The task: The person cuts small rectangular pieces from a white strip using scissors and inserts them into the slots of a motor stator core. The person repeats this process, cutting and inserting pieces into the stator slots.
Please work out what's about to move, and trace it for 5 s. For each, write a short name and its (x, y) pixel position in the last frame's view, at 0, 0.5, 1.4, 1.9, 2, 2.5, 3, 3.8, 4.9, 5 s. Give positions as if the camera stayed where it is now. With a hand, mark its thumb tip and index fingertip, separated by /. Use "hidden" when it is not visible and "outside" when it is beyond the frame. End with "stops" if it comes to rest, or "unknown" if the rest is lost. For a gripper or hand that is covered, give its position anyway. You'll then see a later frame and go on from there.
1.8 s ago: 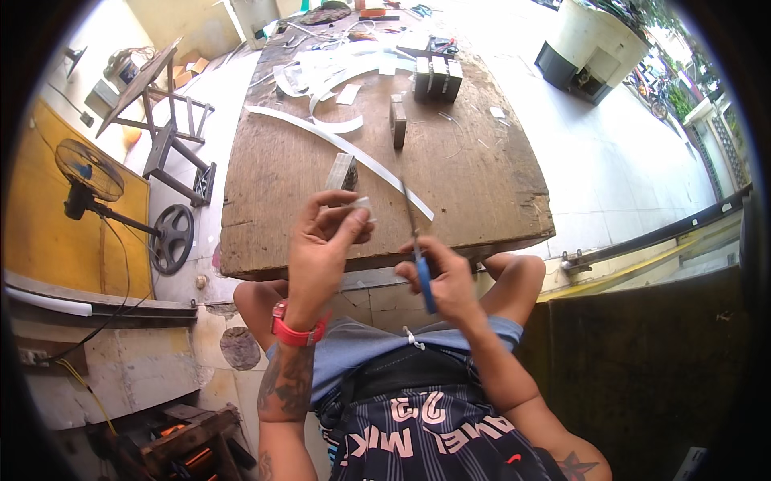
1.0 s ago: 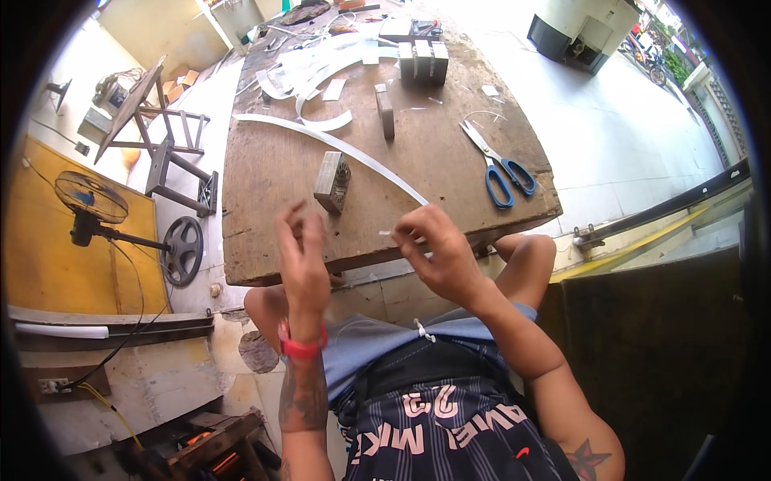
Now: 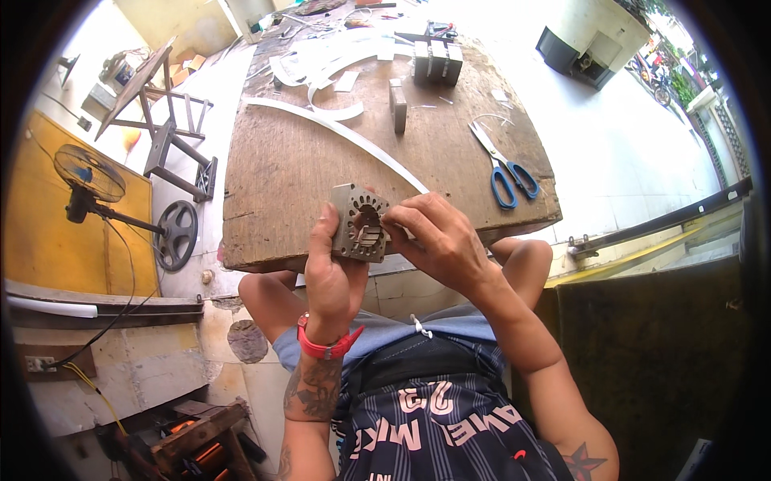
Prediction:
blue-handled scissors: (502, 164) (502, 164) (502, 164) (502, 164) (502, 164) (499, 165) (505, 161) (403, 212) (398, 261) (398, 262)
square slotted stator core: (360, 224) (354, 218) (353, 208) (326, 165) stops
long white strip: (347, 133) (347, 133) (348, 132) (350, 115) (335, 135) (336, 259) (319, 271) (315, 261) (269, 246) (269, 246)
small white rectangular piece: (383, 212) (382, 211) hidden hidden hidden hidden hidden hidden (361, 204) (361, 203)
left hand: (316, 205)/(364, 187) (310, 204)/(354, 184) (311, 188)/(356, 176) (305, 149)/(299, 157) (348, 194)/(344, 186) (329, 253)/(329, 239) (314, 249)/(315, 233) (353, 249)/(353, 228) (347, 211)/(340, 193) (347, 210)/(341, 194)
right hand: (394, 231)/(387, 214) (380, 242)/(384, 204) (399, 194)/(405, 186) (427, 180)/(428, 179) (425, 188)/(424, 179) (505, 182)/(513, 167) (511, 185)/(517, 154) (379, 231)/(381, 211) (379, 281)/(389, 265) (379, 280)/(388, 264)

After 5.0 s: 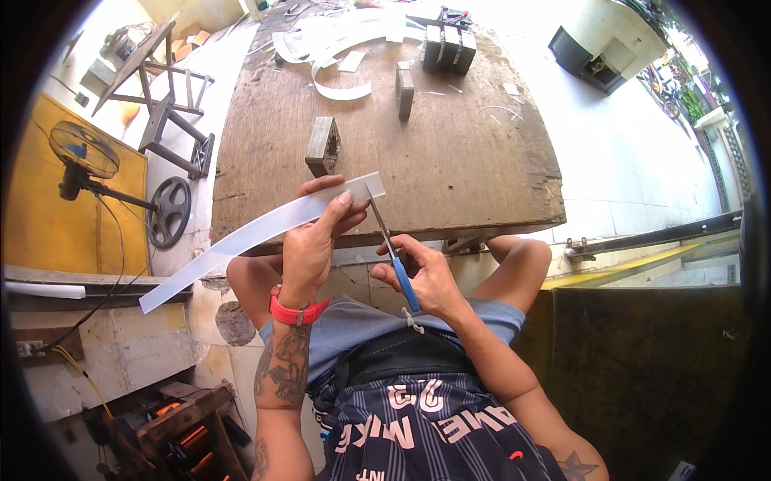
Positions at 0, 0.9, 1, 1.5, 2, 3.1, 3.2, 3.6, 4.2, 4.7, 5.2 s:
long white strip: (259, 230) (259, 235) (255, 236) (258, 234) (254, 236) (247, 241) (250, 240) (252, 244) (242, 241) (249, 239) (242, 245)

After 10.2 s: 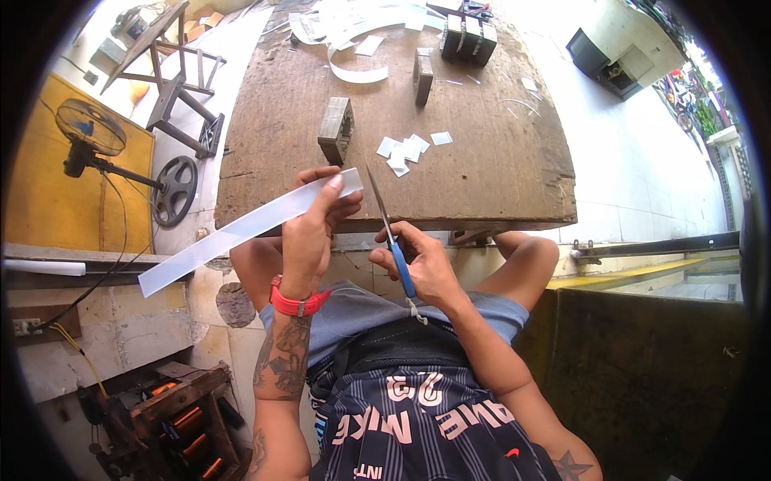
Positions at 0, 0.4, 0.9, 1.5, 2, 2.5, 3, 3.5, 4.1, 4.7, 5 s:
blue-handled scissors: (392, 236) (386, 244) (387, 243) (438, 225) (524, 161) stops
square slotted stator core: (336, 131) (336, 131) (336, 131) (336, 131) (336, 131) (324, 144) (324, 189) (339, 210) (345, 212) (353, 213) (351, 216)
long white strip: (248, 226) (258, 219) (248, 204) (238, 186) (296, 110) (287, 122) stops
small white rectangular piece: hidden hidden hidden (434, 114) (434, 114) (455, 121) (475, 129) (381, 214) (385, 209) (405, 204) (393, 215)
right hand: (370, 258)/(380, 245) (365, 265)/(379, 249) (365, 263)/(378, 248) (428, 244)/(445, 211) (481, 130)/(491, 122) (454, 121)/(462, 119) (479, 132)/(474, 126) (390, 225)/(385, 197) (389, 224)/(388, 200) (417, 213)/(414, 192) (397, 232)/(396, 205)

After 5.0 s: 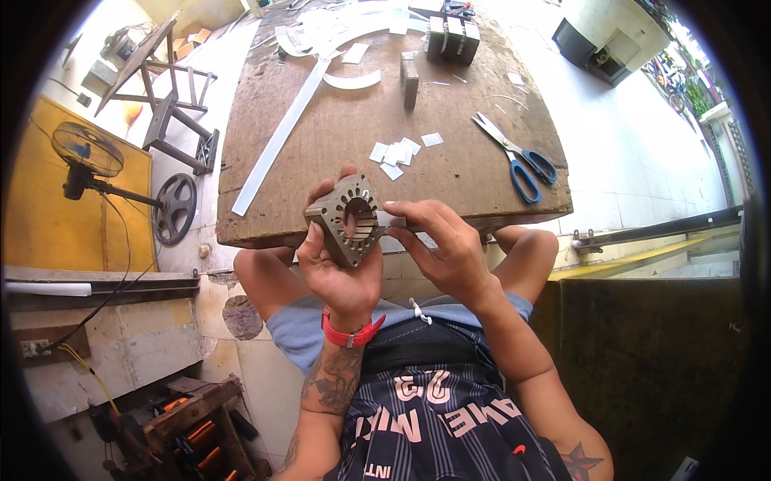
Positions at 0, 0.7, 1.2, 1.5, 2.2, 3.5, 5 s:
square slotted stator core: (347, 221) (351, 221) (326, 219) (331, 215) (335, 230) (348, 214) (334, 227)
small white rectangular piece: (431, 139) (431, 139) (431, 139) (431, 139) (431, 139) (449, 209) hidden
small white rectangular piece: (392, 171) (392, 171) (390, 173) (410, 219) (379, 228) hidden hidden
left hand: (308, 226)/(324, 179) (315, 230)/(327, 180) (275, 222)/(305, 186) (279, 218)/(315, 176) (314, 250)/(312, 192) (289, 218)/(327, 174) (275, 236)/(317, 189)
right hand: (394, 234)/(391, 207) (388, 235)/(386, 205) (396, 216)/(403, 187) (413, 230)/(416, 213) (384, 238)/(379, 217) (444, 224)/(454, 207) (408, 189)/(409, 175)

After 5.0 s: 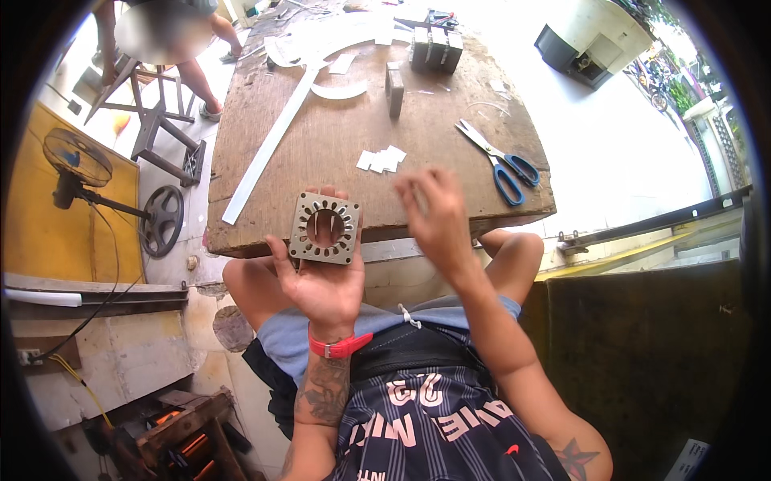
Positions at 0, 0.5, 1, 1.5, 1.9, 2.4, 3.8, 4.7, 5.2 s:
square slotted stator core: (324, 228) (327, 208) (335, 216) (339, 226) (342, 229) (345, 229) (346, 234) (338, 237) (333, 230)
small white rectangular piece: hidden (430, 182) (426, 176) (381, 222) (368, 222) (372, 215) hidden hidden hidden
small white rectangular piece: (395, 154) (435, 170) (425, 166) stops
left hand: (266, 239)/(306, 192) (281, 219)/(306, 188) (294, 216)/(316, 182) (313, 238)/(310, 193) (328, 244)/(315, 193) (321, 242)/(313, 192) (309, 246)/(319, 191) (303, 250)/(311, 195) (309, 239)/(304, 188)
right hand: (395, 191)/(395, 178) (417, 234)/(443, 174) (424, 183)/(428, 167) (386, 236)/(383, 213) (389, 239)/(374, 220) (380, 232)/(374, 212) (373, 222)/(383, 194) (372, 230)/(378, 208) (371, 243)/(368, 207)

